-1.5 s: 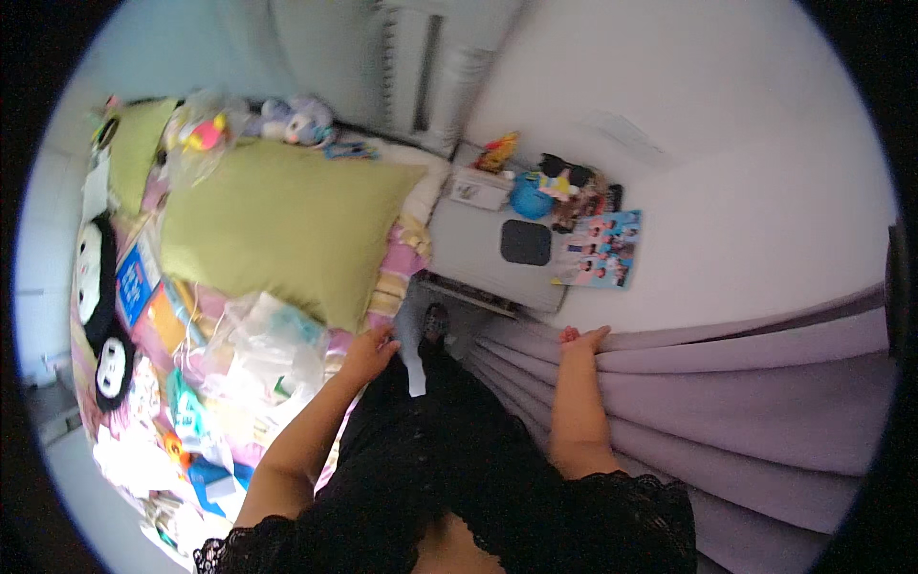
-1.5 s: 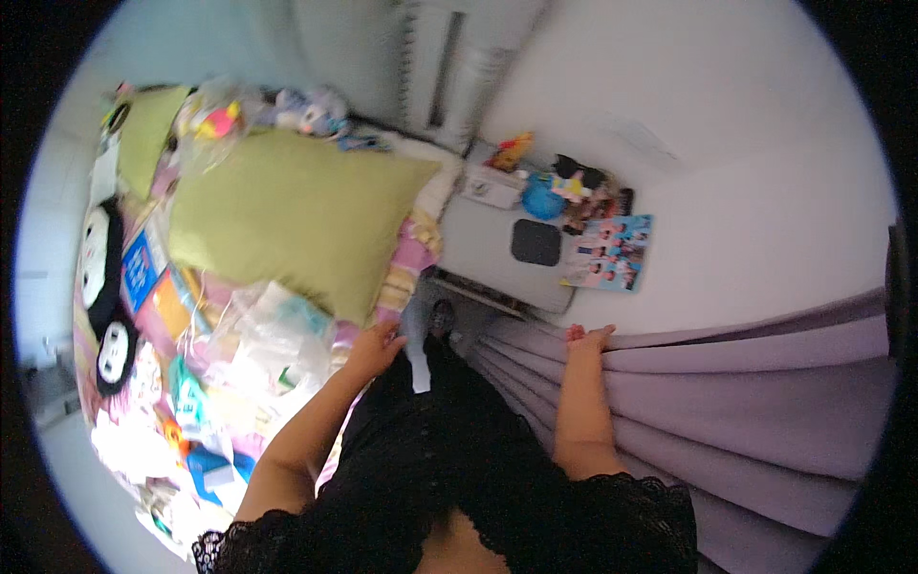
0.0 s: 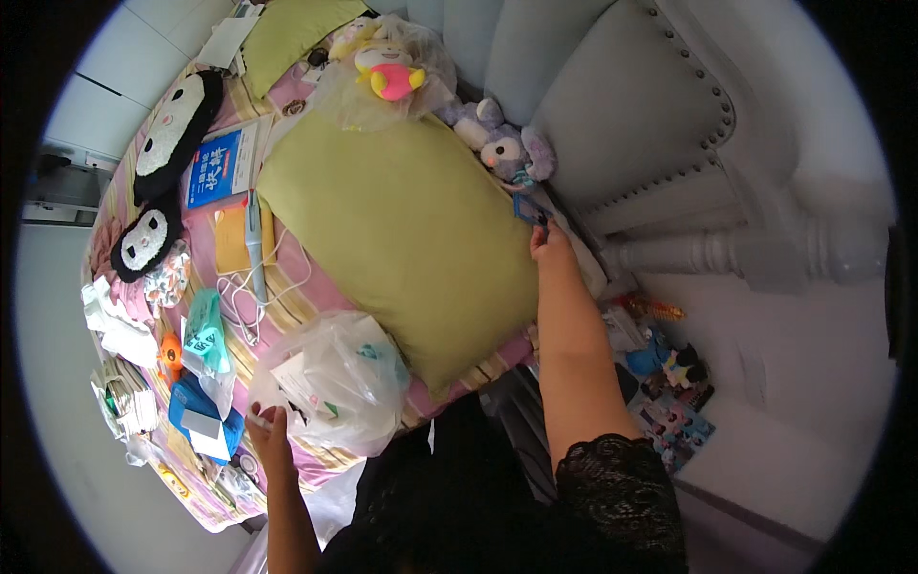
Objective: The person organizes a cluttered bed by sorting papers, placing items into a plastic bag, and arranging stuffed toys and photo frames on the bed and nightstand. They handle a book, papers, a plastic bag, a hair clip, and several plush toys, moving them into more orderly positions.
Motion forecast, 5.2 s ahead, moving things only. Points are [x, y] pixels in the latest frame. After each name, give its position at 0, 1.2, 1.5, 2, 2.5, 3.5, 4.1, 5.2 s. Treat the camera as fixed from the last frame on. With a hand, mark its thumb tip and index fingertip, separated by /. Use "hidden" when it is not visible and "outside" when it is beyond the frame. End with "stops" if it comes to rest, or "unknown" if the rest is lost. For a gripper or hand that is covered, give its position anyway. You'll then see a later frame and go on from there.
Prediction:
small blue photo frame: [529, 210] [402, 569] outside [514, 541] [635, 406] [635, 385] hidden hidden
small yellow plush toy with pink shirt: [389, 73] [389, 73] [389, 73] [389, 73] [389, 73] [389, 73] [389, 73] [425, 187]
clear plastic bag with orange print: [376, 86] [376, 86] [376, 86] [376, 86] [376, 86] [376, 86] [376, 86] [404, 170]
left hand: [278, 411]/[257, 403] [426, 485]/[391, 425] [441, 496]/[401, 443] [485, 473]/[466, 426] [478, 437]/[469, 398] [469, 424]/[456, 388] [405, 426]/[389, 389] [374, 349]/[358, 329]
right hand: [552, 224]/[547, 223] [464, 462]/[466, 456] [455, 483]/[458, 473] [519, 447]/[519, 435] [629, 406]/[628, 409] [648, 389]/[645, 385] [573, 304]/[560, 322] [455, 225]/[459, 210]

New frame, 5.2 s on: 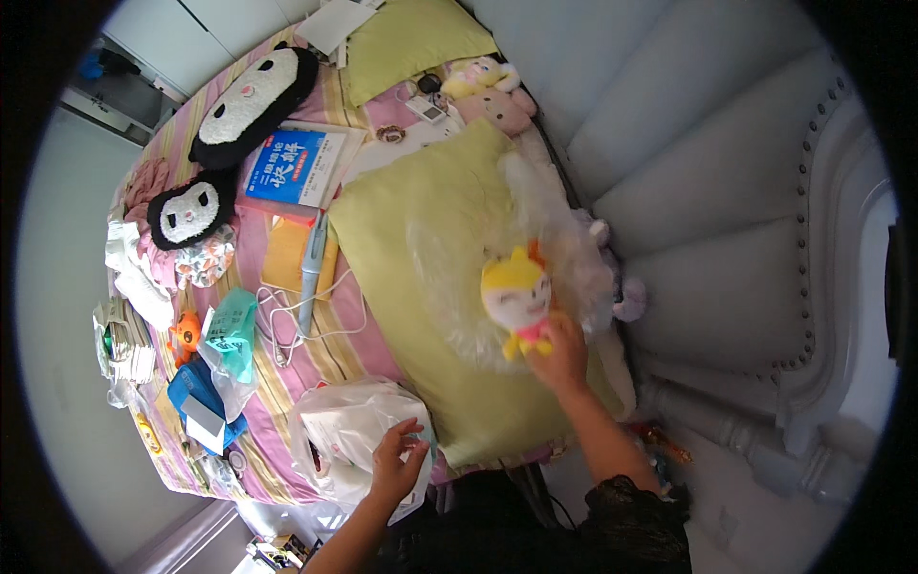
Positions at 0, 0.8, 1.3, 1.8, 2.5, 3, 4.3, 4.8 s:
small yellow plush toy with pink shirt: [518, 298] [550, 387] [451, 359] [508, 393] [508, 393] hidden hidden hidden
clear plastic bag with orange print: [502, 273] [517, 327] [446, 414] [494, 413] [507, 438] [420, 438] [448, 456] [343, 396]
purple plush bunny: [610, 273] [610, 273] [610, 273] [610, 273] [675, 290] [541, 354] [457, 499] [342, 394]
left hand: [425, 446]/[413, 422] [443, 304]/[444, 299] [345, 412]/[333, 350] [388, 453]/[364, 375] [401, 451]/[380, 363] [366, 458]/[373, 403] [260, 472]/[337, 396] [144, 403]/[178, 349]
right hand: [534, 346]/[543, 334] [609, 410]/[602, 392] [489, 359]/[482, 345] [605, 285]/[604, 297] [821, 317]/[818, 320] [642, 358]/[639, 358] [398, 417]/[392, 397] [423, 383]/[419, 347]

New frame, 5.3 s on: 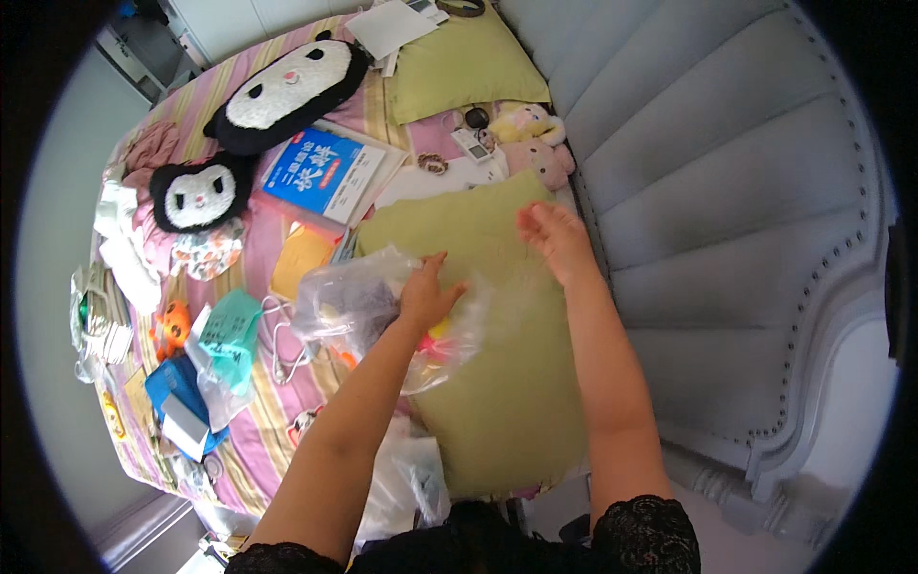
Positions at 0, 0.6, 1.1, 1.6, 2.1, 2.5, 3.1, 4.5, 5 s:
small yellow plush toy with pink shirt: [435, 340] [438, 370] [442, 371] [451, 360] [455, 360] [457, 336] [410, 378] hidden [428, 493]
clear plastic bag with orange print: [380, 316] [380, 304] [380, 307] [385, 305] [387, 301] [390, 287] [386, 406] outside outside
purple plush bunny: [351, 304] [358, 298] [361, 302] [361, 300] [365, 298] [367, 280] [348, 384] hidden hidden
fluffy pale yellow long-eared doll: [525, 125] [525, 125] [531, 128] [465, 109] [472, 104] [509, 162] [559, 362] outside outside
left hand: [460, 281]/[441, 253] [463, 296]/[449, 266] [464, 302]/[448, 274] [467, 290]/[455, 264] [469, 288]/[456, 260] [472, 276]/[458, 248] [392, 355]/[390, 321] [239, 547]/[286, 498] [250, 557]/[307, 513]
right hand: [536, 211]/[527, 206] [555, 176]/[554, 183] [527, 120]/[537, 127] [536, 145]/[538, 147] [462, 128]/[493, 105] [544, 185]/[539, 172] [559, 391]/[569, 335] outside outside

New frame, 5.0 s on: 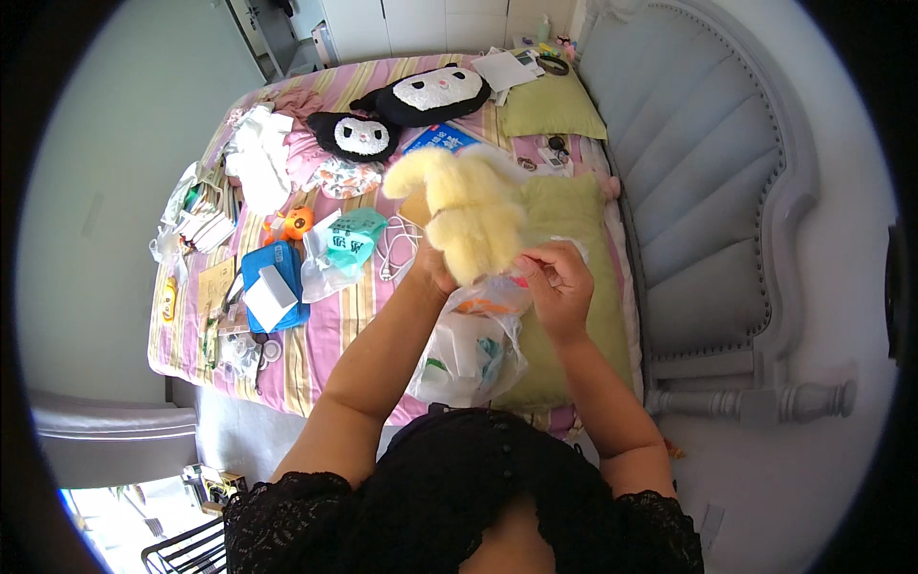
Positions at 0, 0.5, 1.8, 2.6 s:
small yellow plush toy with pink shirt: [522, 278] [511, 287] [499, 325] [548, 287]
clear plastic bag with orange print: [491, 291] [482, 292] [469, 306] [488, 285]
fluffy pale yellow long-eared doll: [468, 212] [461, 214] [541, 229] [559, 237]
left hand: [447, 201]/[490, 193] [484, 251]/[471, 210] [487, 184]/[489, 188] [474, 150]/[491, 164]
right hand: [517, 268]/[524, 252] [496, 230]/[530, 169] [561, 229]/[561, 191] [557, 264]/[555, 212]

